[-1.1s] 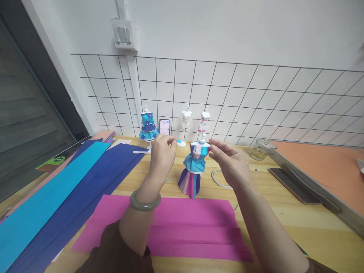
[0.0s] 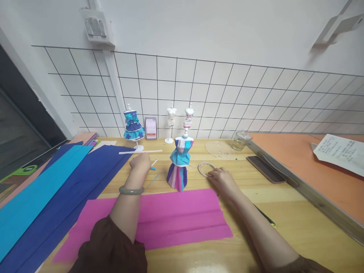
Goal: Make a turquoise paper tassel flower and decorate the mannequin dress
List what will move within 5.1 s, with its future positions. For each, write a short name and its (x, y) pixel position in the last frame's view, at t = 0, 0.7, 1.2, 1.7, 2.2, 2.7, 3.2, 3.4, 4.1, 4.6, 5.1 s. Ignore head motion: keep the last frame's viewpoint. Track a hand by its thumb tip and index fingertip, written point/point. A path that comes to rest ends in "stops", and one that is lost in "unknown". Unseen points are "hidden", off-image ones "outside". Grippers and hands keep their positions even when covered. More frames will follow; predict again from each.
white tape roll: (206, 169) (230, 152) (231, 153) (238, 154) (241, 152) (231, 155) (227, 156) (228, 158) (241, 171) (213, 146) (202, 148)
left hand: (148, 166)/(148, 165) (206, 185)/(200, 182) (233, 187)/(232, 198) (211, 182)/(215, 174) (211, 187)/(216, 176) (209, 177)/(203, 165) (210, 173)/(210, 173) (209, 173)/(210, 176) (194, 167)/(197, 174) (173, 143)/(176, 147) (175, 143)/(179, 141)
right hand: (208, 176)/(208, 179) (238, 157)/(233, 159) (241, 157)/(236, 158) (241, 159)/(240, 158) (234, 160)/(238, 156) (228, 165)/(228, 157) (225, 166)/(223, 157) (224, 167)/(223, 158) (221, 168)/(222, 165) (202, 145)/(203, 139) (197, 145)/(201, 137)

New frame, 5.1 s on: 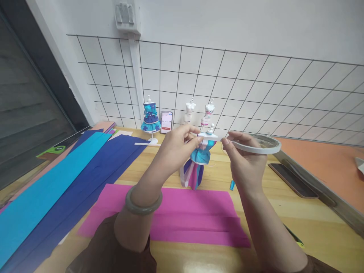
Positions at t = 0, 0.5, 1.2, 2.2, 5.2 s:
white tape roll: (255, 143) (262, 145) (267, 142) (254, 144) hidden
left hand: (201, 138)/(205, 136) (202, 138)/(205, 141) (205, 136)/(210, 142) (226, 152)/(223, 161) unknown
right hand: (225, 142)/(230, 134) (229, 142)/(232, 134) (244, 141)/(251, 130) (290, 138)/(271, 126) unknown

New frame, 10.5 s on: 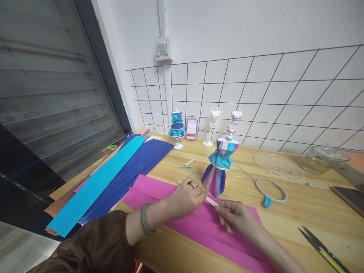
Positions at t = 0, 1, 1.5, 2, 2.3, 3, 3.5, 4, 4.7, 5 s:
long pale pink paper strip: (209, 199) (211, 204) (212, 195) (217, 189) (217, 190) (209, 204) (205, 197) (204, 197) (206, 201) (207, 201)
left hand: (201, 198)/(206, 196) (207, 207)/(199, 214) (196, 189)/(196, 195) (195, 183)/(193, 188) (195, 181)/(191, 188) (202, 194)/(203, 198) (203, 200)/(205, 189) (203, 200)/(206, 197) (203, 198)/(206, 198) (203, 197)/(204, 198)
right hand: (213, 205)/(220, 220) (221, 208)/(228, 223) (230, 201)/(227, 202) (244, 193)/(240, 193) (244, 192)/(238, 190) (220, 209)/(218, 208) (216, 203)/(219, 207) (213, 204)/(212, 204) (212, 205)/(210, 207) (210, 207)/(208, 208)

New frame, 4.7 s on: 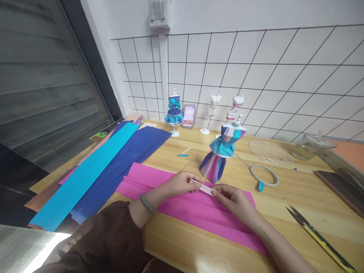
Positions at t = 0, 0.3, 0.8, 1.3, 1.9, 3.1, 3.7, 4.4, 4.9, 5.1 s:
long pale pink paper strip: (205, 188) (207, 188) (206, 189) (206, 188) (206, 187) (203, 175) (204, 169) (202, 177) (204, 182) (208, 180)
left hand: (203, 186)/(205, 186) (203, 185)/(203, 185) (202, 183)/(203, 181) (201, 182)/(199, 182) (198, 181)/(201, 180) (186, 162)/(187, 157) (182, 158)/(182, 154) (183, 158)/(181, 152) (199, 182)/(206, 180) (195, 176)/(202, 175)
right hand: (212, 192)/(209, 194) (211, 194)/(208, 195) (214, 190)/(215, 201) (214, 191)/(212, 194) (216, 189)/(217, 190) (224, 189)/(220, 183) (231, 179)/(229, 174) (230, 180)/(227, 179) (222, 185)/(220, 184) (223, 185)/(221, 180)

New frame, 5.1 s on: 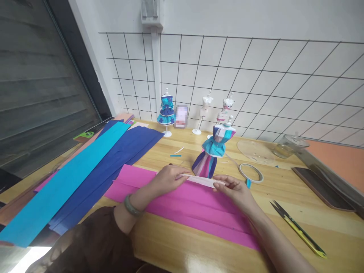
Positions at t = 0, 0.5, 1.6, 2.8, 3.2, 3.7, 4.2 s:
long pale pink paper strip: (200, 180) (195, 185) (197, 189) (198, 185) stops
left hand: (188, 176)/(194, 175) (183, 186)/(184, 187) (191, 191)/(190, 190) (189, 185)/(190, 182) (188, 184)/(192, 180) (187, 184)/(190, 183) (185, 185)/(187, 184)
right hand: (215, 184)/(212, 179) (213, 184)/(209, 185) (211, 188)/(207, 188) (217, 188)/(212, 185) (218, 187)/(214, 186) (220, 184)/(214, 187) (215, 186)/(212, 185)

